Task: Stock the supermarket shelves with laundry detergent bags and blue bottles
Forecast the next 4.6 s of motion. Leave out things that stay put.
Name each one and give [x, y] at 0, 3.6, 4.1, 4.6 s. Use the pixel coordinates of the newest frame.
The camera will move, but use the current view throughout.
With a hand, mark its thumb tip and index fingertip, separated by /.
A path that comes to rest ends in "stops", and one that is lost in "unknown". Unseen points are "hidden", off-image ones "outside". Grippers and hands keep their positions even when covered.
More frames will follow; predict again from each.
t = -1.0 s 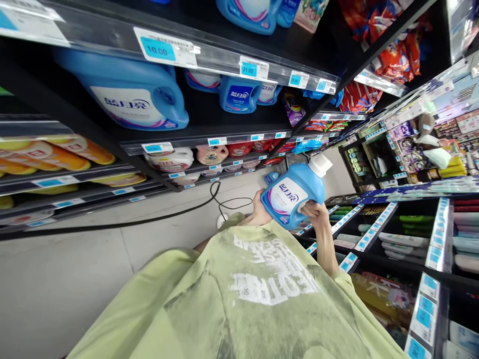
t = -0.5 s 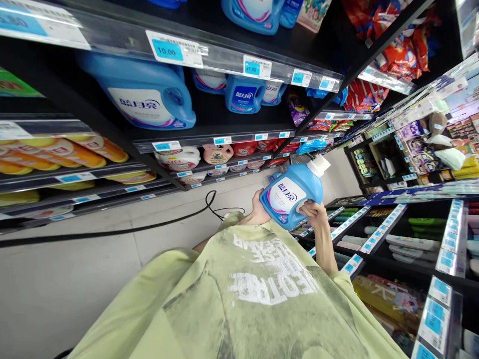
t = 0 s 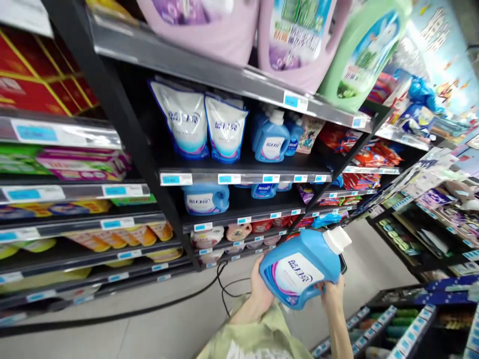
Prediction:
blue detergent bottle with white cap and white label: [301, 268] [327, 301] [308, 280] [297, 277]
left hand: [267, 253]/[272, 252] [281, 280]/[303, 284] [280, 281]/[296, 285] [280, 288]/[292, 282]

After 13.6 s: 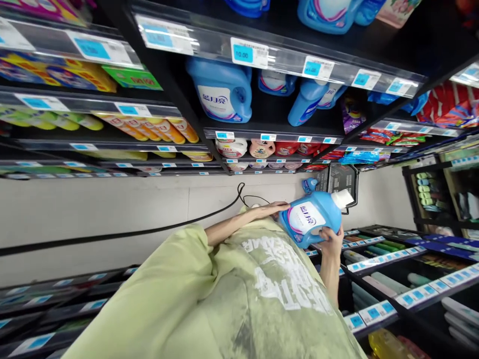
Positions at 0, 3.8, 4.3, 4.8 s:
blue detergent bottle with white cap and white label: [312, 216] [319, 139] [313, 108] [302, 95]
blue detergent bottle with dark blue label: [305, 103] hidden [294, 102] [297, 103]
right hand: [324, 228]/[333, 228] [348, 136]/[353, 122] [340, 105]/[348, 97] [340, 105]/[342, 103]

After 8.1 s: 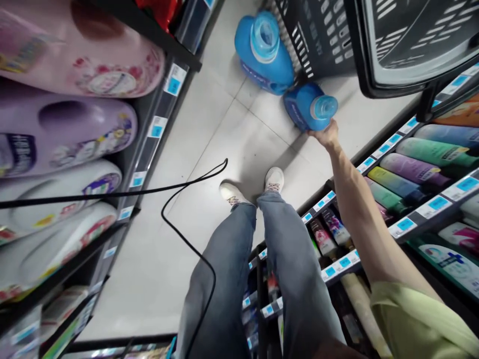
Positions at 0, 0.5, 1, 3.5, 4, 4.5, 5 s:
blue detergent bottle with dark blue label and clear cap: hidden [292, 151] [300, 200] hidden hidden hidden hidden

